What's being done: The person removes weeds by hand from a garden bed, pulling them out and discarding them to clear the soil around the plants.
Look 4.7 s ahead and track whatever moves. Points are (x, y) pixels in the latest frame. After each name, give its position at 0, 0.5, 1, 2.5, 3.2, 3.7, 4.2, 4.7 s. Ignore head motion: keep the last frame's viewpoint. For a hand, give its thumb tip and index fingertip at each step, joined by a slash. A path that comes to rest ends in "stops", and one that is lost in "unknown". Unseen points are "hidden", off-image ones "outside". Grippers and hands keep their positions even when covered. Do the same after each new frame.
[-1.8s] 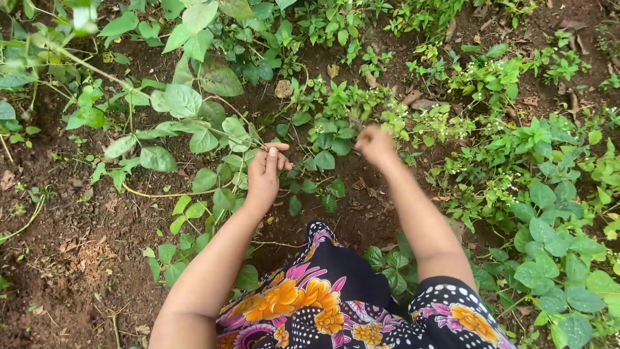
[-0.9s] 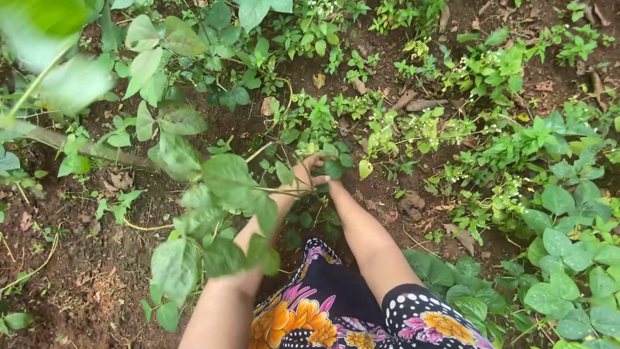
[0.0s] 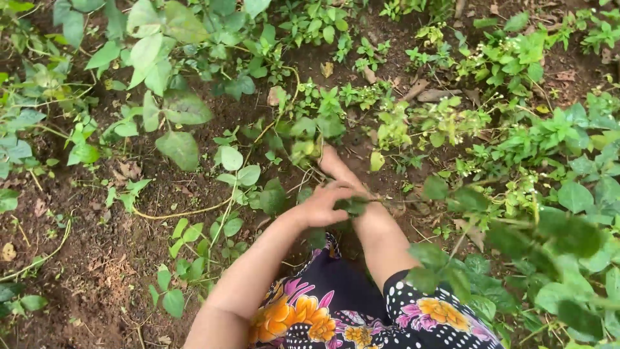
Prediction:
long leafy bean vine: (475, 228) (330, 102) (186, 162) (178, 163) (179, 168) (171, 163) (176, 164) (177, 164)
bunch of light green leafy weeds: (315, 121) (324, 120) (391, 110) (322, 101) (297, 97) (290, 86) (314, 106) (368, 98)
left hand: (348, 216)/(360, 198) (309, 166)/(319, 178) (298, 178)/(311, 183) (294, 176)/(298, 165) (296, 177)/(298, 167) (289, 175)/(292, 163) stops
right hand: (301, 161)/(312, 147) (330, 153)/(335, 152) (378, 124)/(372, 125) (329, 123)/(328, 119) (290, 133)/(306, 107) (294, 119)/(295, 114) (322, 146)/(324, 139) (377, 126)/(373, 129)

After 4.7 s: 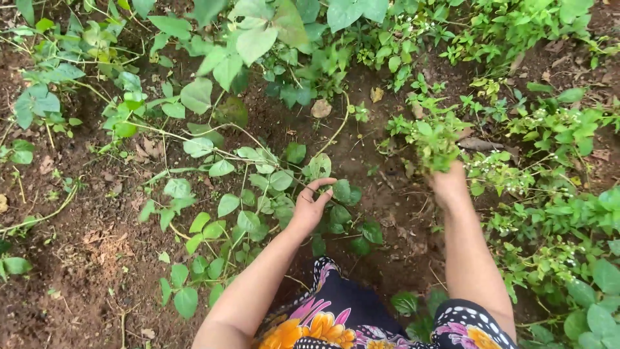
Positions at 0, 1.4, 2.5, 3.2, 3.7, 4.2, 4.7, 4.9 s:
long leafy bean vine: (223, 156) (224, 145) (230, 143) (236, 147) (230, 147) (223, 152) stops
bunch of light green leafy weeds: (436, 139) (358, 121) (392, 131) (480, 190) (422, 154) (429, 165) (408, 145) (417, 145)
right hand: (429, 165)/(424, 167) (354, 150)/(357, 147) (391, 137)/(407, 138) (466, 189)/(502, 203) (395, 179)/(411, 180) (402, 185)/(406, 192) (417, 163)/(422, 166) (409, 154)/(415, 156)

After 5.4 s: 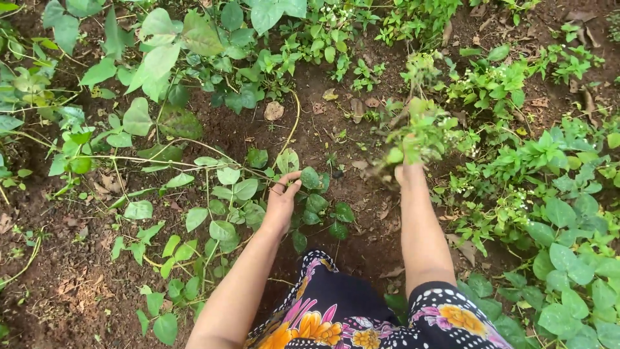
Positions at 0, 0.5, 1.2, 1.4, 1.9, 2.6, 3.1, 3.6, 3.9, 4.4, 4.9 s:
long leafy bean vine: (186, 166) (175, 164) (184, 150) (180, 154) (182, 160) (185, 158) (183, 155) (186, 153) (188, 151) (193, 153) (195, 153)
bunch of light green leafy weeds: (422, 133) (379, 120) (357, 117) (347, 124) (407, 128) (314, 144) (333, 103) (311, 126) (351, 124) (392, 132) (353, 161)
left hand: (297, 182)/(299, 172) (290, 180)/(291, 169) (291, 170)/(293, 160) (291, 172)/(292, 162) (292, 176)/(293, 166) (294, 176)/(296, 166) (295, 175)/(297, 164) (293, 174)/(297, 164) (296, 173)/(299, 162) (299, 174)/(302, 165) (297, 177)/(299, 168)
right hand: (390, 145)/(398, 142) (369, 139)/(374, 135) (352, 144)/(353, 137) (350, 147)/(352, 140) (363, 170)/(366, 163) (324, 165)/(331, 155) (344, 120)/(354, 110) (326, 143)/(332, 143) (369, 135)/(371, 135) (403, 145)/(406, 148) (371, 181)/(370, 184)

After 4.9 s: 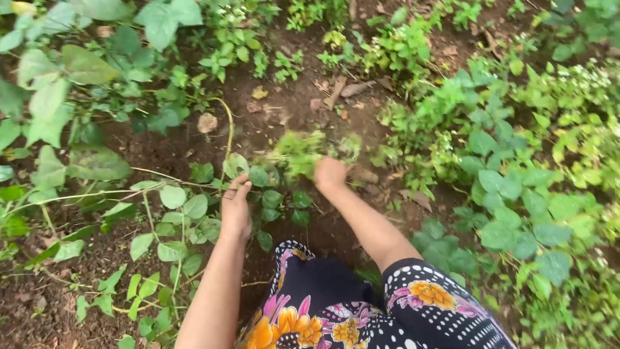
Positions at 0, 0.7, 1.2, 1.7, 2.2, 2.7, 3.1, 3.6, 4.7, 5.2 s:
long leafy bean vine: (131, 191) (135, 193) (139, 188) (141, 176) (145, 159) (144, 162) (138, 163) (140, 166) hidden hidden
bunch of light green leafy weeds: (301, 153) (356, 153) (342, 143) (359, 143) (355, 122) (341, 140) (376, 137) (378, 72) outside outside
left hand: (246, 184)/(247, 175) (254, 184)/(258, 173) (257, 179)/(261, 168) (256, 170)/(262, 159) (261, 163)/(267, 153) (258, 164)/(264, 153) (259, 169)/(265, 158) (261, 176)/(259, 163) outside outside
right hand: (324, 167)/(324, 170) (378, 166)/(380, 167) (366, 153)/(366, 154) (384, 151)/(384, 157) (381, 127)/(383, 125) (367, 144)/(371, 144) (398, 152)/(397, 158) (385, 119)/(388, 108) outside outside

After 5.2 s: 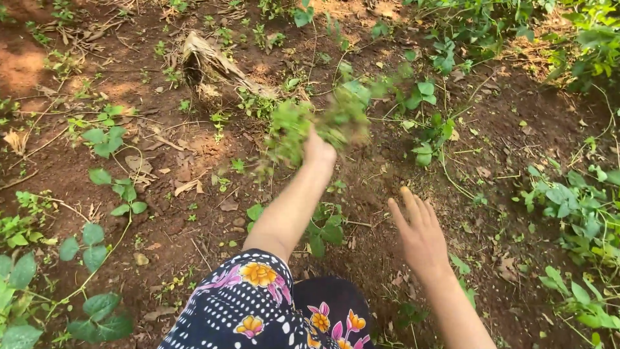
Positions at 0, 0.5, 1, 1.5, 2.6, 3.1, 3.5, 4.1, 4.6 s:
bunch of light green leafy weeds: (308, 124) (261, 123) (261, 123) (261, 123) (261, 123) (261, 123) hidden hidden hidden
left hand: (331, 137)/(311, 135) (274, 178)/(277, 177) (237, 181)/(242, 181) (241, 183)/(247, 185) (281, 135)/(267, 125) (364, 118)/(362, 103) outside outside outside
right hand: (411, 229)/(390, 203) (416, 240)/(408, 221) (425, 242)/(418, 227) (454, 269)/(449, 254) outside/(533, 336) outside outside outside outside

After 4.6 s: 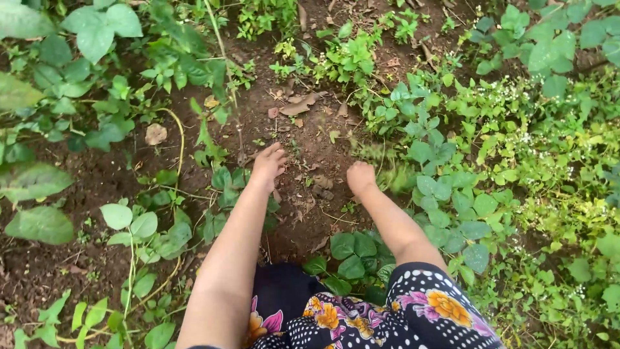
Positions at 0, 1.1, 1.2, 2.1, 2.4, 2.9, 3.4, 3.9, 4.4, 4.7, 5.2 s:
bunch of stringy weeds with brown roots: (389, 167) (385, 173) (385, 173) (384, 172) (379, 180) (340, 189) (305, 138) (215, 150) (255, 142) (290, 135) (264, 140)
left hand: (281, 152)/(278, 146) (282, 169)/(285, 163) (282, 170)/(284, 164) (285, 172)/(288, 167) (287, 172)/(290, 167) (282, 175)/(287, 170) (270, 152)/(270, 148) (130, 143)/(154, 137) unknown
right hand: (352, 176)/(355, 176) (344, 162)/(343, 160) (340, 174)/(343, 172) (358, 196)/(360, 191) (355, 207)/(356, 211) (303, 184)/(300, 188) (271, 133)/(264, 137) (342, 171)/(339, 164) (313, 157)/(305, 153) (296, 158)/(299, 158) (307, 182)/(310, 179)

